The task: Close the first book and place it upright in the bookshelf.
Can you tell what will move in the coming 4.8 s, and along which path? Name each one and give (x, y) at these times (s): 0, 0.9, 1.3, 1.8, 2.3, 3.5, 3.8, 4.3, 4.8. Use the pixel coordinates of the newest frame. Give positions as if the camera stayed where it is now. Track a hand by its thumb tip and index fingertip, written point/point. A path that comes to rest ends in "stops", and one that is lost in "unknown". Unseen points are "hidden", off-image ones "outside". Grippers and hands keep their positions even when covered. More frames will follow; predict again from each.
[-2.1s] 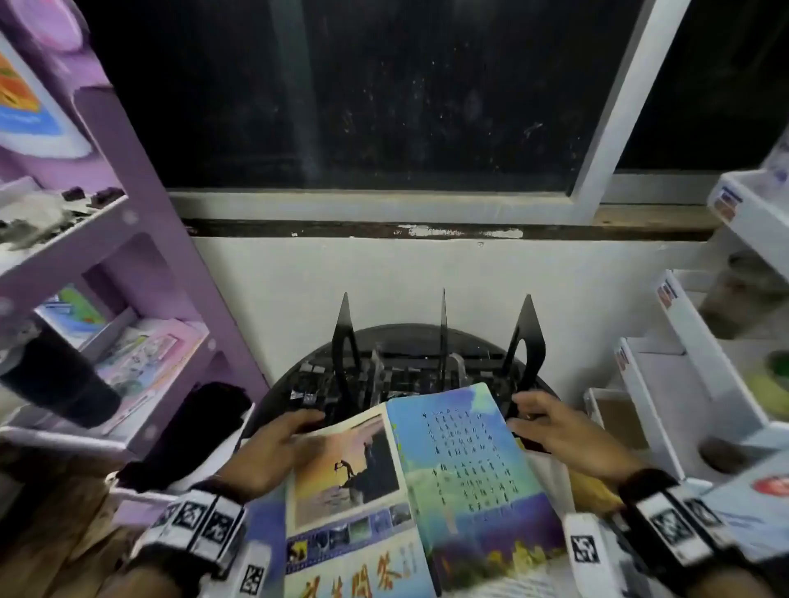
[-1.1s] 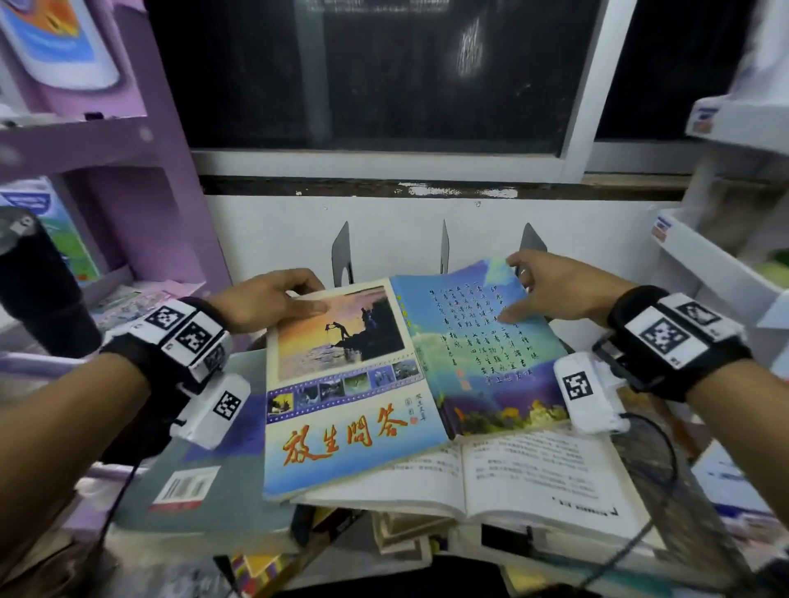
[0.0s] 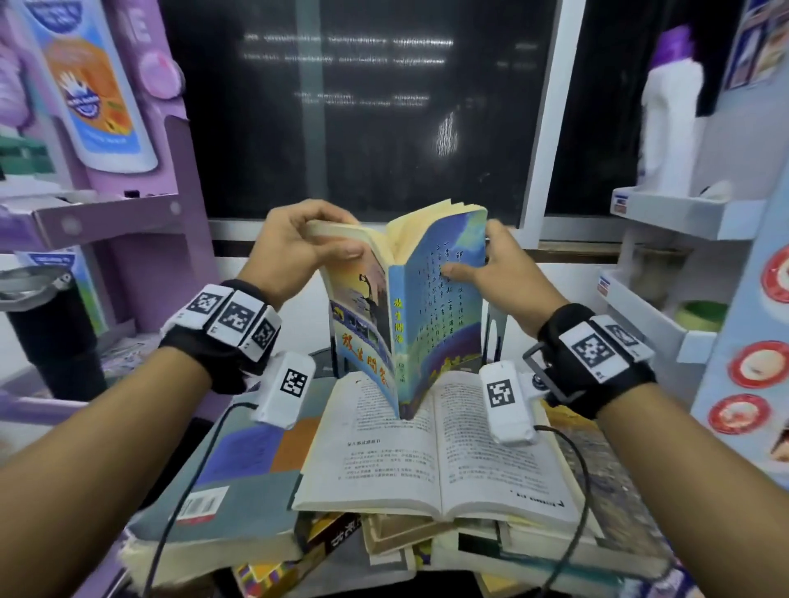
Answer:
blue paperback with sunset cover: (401, 308) (389, 313) (369, 322) (373, 305) (377, 281) (342, 313) (333, 309) stops
left hand: (363, 248)/(355, 229) (389, 251)/(383, 214) (357, 258)/(336, 232) (368, 239)/(350, 217) (333, 270)/(334, 261) (334, 286)/(341, 283) (332, 289)/(339, 284) (328, 295)/(339, 286) (329, 293)/(335, 293)
right hand: (437, 262)/(457, 244) (409, 252)/(391, 230) (384, 241)/(383, 243) (392, 258)/(386, 225) (399, 241)/(395, 221) (338, 283)/(346, 272) (328, 288)/(339, 283) (320, 294)/(336, 282) (322, 291)/(343, 278)

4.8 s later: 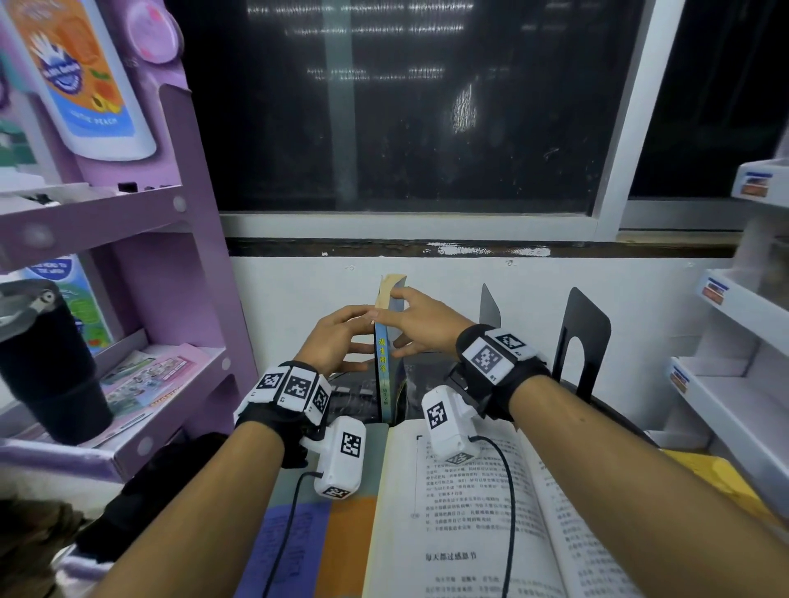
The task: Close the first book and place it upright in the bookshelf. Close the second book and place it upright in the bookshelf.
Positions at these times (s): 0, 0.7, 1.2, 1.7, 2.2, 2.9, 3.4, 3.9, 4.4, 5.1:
pale yellow paperback: (524, 518) (524, 518) (524, 518) (525, 511) (541, 456) (526, 413) (539, 408) (500, 442) (481, 418) (494, 384)
left hand: (376, 314)/(382, 311) (387, 347)/(389, 349) (462, 424)/(443, 429) (463, 425)/(447, 409) (478, 357)/(479, 334) (446, 328)/(420, 299) (476, 293)/(467, 277) (516, 280)/(509, 279) (422, 297)/(434, 278) (413, 270)/(420, 256)
right hand: (367, 311)/(389, 289) (478, 375)/(483, 372) (567, 451)/(573, 440) (574, 450)/(583, 432) (610, 394)/(606, 371) (638, 338)/(647, 313) (599, 292)/(608, 269) (492, 362)/(497, 281) (519, 330)/(538, 261) (508, 304)/(501, 275)

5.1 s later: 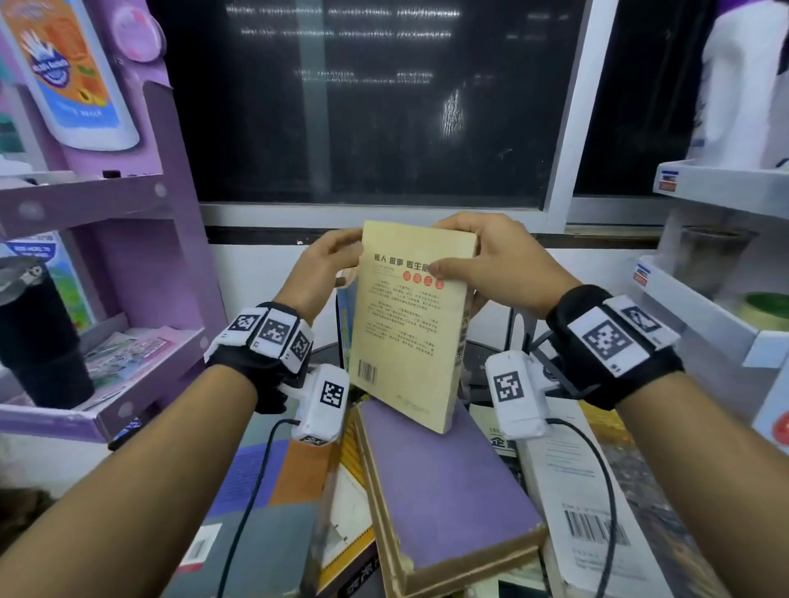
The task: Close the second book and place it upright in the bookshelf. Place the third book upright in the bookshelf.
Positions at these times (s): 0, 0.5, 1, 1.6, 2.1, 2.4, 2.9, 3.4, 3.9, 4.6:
pale yellow paperback: (411, 323) (388, 298) (366, 317) (345, 317) (343, 316) (340, 314) (336, 327) stops
grey-green book with blue and orange blocks: (274, 499) (274, 499) (274, 499) (274, 499) (274, 499) (274, 499) (274, 499) (274, 499) (267, 487) (267, 483)
left hand: (361, 243)/(369, 233) (359, 275)/(359, 267) (351, 277)/(356, 269) (348, 275)/(353, 267) (348, 276)/(352, 268) (346, 277)/(352, 270) (309, 310)/(309, 301) (260, 380)/(256, 384) (252, 423)/(239, 419) (243, 437)/(234, 413)
right hand: (433, 266)/(429, 244) (403, 257)/(406, 243) (369, 286)/(376, 267) (346, 322)/(358, 280) (340, 328)/(352, 283) (342, 323)/(355, 277) (347, 325)/(376, 291) (284, 391)/(331, 353) (289, 417)/(328, 394) (286, 422)/(327, 390)

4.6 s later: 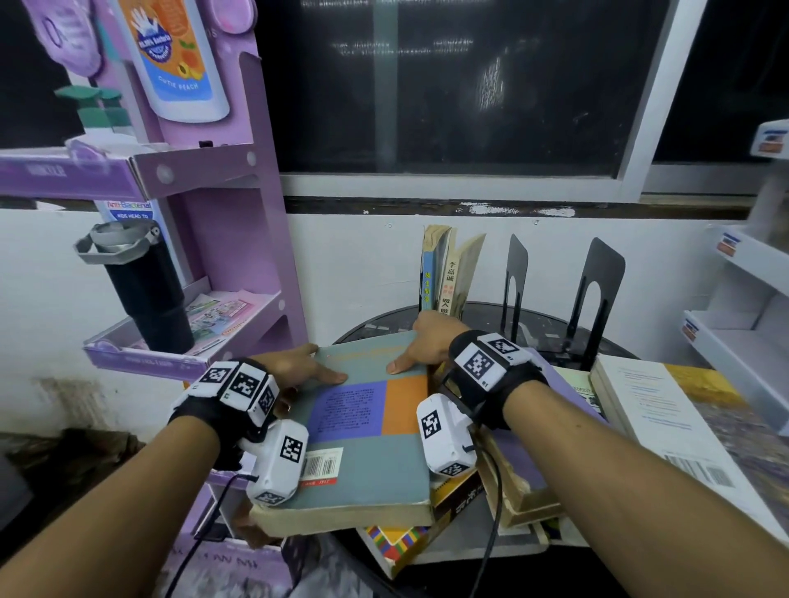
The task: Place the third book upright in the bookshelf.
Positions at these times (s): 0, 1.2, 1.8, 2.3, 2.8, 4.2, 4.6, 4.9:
pale yellow paperback: (456, 276) (456, 276) (456, 276) (478, 296) (494, 310) (460, 286) (447, 291) (441, 290)
grey-green book with blue and orange blocks: (357, 425) (372, 339) (433, 291) (532, 297) (593, 294) (547, 275) (500, 269) (486, 267)
left hand: (346, 380)/(331, 361) (344, 294)/(326, 247) (404, 237)/(399, 184) (508, 237)/(494, 201) (501, 282)/(517, 255) (453, 263)/(456, 243) (438, 264)/(441, 240) (440, 279)/(440, 244)
right hand: (385, 368)/(414, 344) (408, 309)/(430, 251) (482, 223)/(482, 172) (581, 220)/(594, 174) (641, 213)/(663, 173) (577, 193)/(602, 161) (513, 193)/(536, 170) (491, 200)/(513, 175)

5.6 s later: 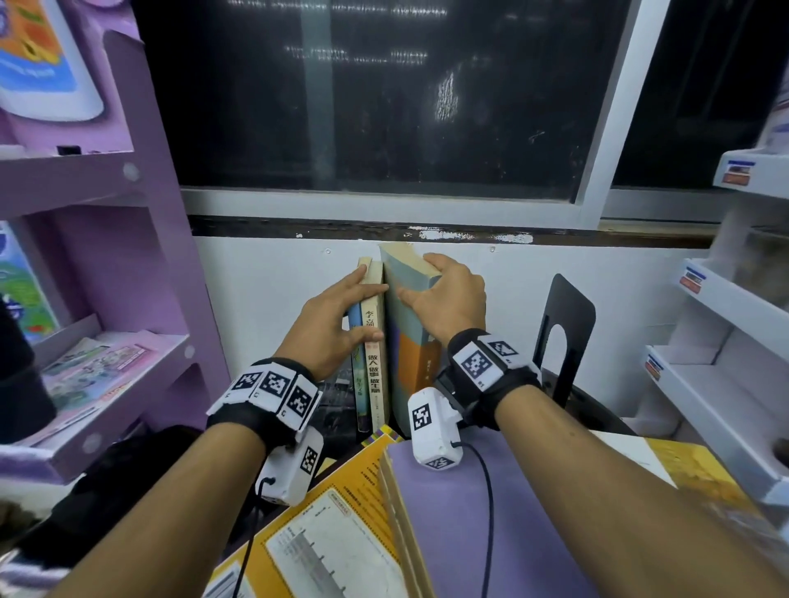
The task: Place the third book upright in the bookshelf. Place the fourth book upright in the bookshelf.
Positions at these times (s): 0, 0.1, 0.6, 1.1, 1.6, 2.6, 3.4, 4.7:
grey-green book with blue and orange blocks: (412, 339) (411, 340) (403, 347) (400, 345) stops
thick purple book: (493, 524) (493, 524) (493, 524) (493, 524) (493, 524) (493, 524) (473, 519) (467, 413)
left hand: (379, 333)/(384, 283) (380, 334)/(384, 284) (381, 330)/(380, 284) (382, 326)/(380, 285) (371, 317)/(370, 277) (369, 321)/(358, 281) (426, 437)/(391, 438) (453, 383)/(433, 300)
right hand: (397, 284)/(426, 252) (398, 284)/(425, 252) (377, 323)/(403, 261) (381, 334)/(400, 261) (376, 331)/(394, 260) (385, 327)/(401, 268) (474, 464)/(502, 437) (487, 423)/(549, 310)

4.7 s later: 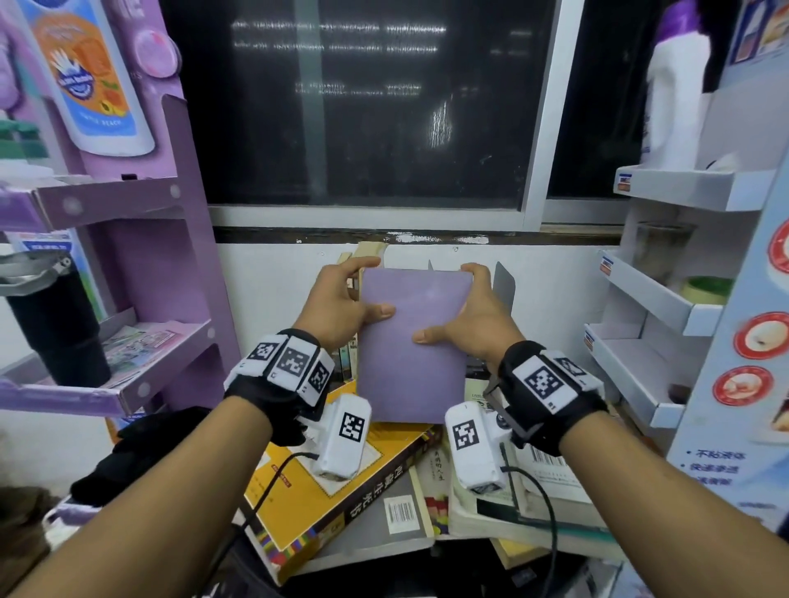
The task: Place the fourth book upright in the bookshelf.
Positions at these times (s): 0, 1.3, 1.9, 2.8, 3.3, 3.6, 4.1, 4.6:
thick purple book: (413, 345) (396, 366) (416, 336) (403, 325) (398, 331) stops
left hand: (393, 310)/(382, 263) (375, 306)/(370, 271) (367, 265)/(355, 244) (374, 283)/(366, 258) stops
right hand: (414, 335)/(460, 269) (406, 329)/(411, 291) (417, 292)/(431, 262) (397, 292)/(411, 282) (374, 300)/(396, 289) (370, 328)/(397, 287) (372, 322)/(396, 282) (371, 321)/(397, 279)

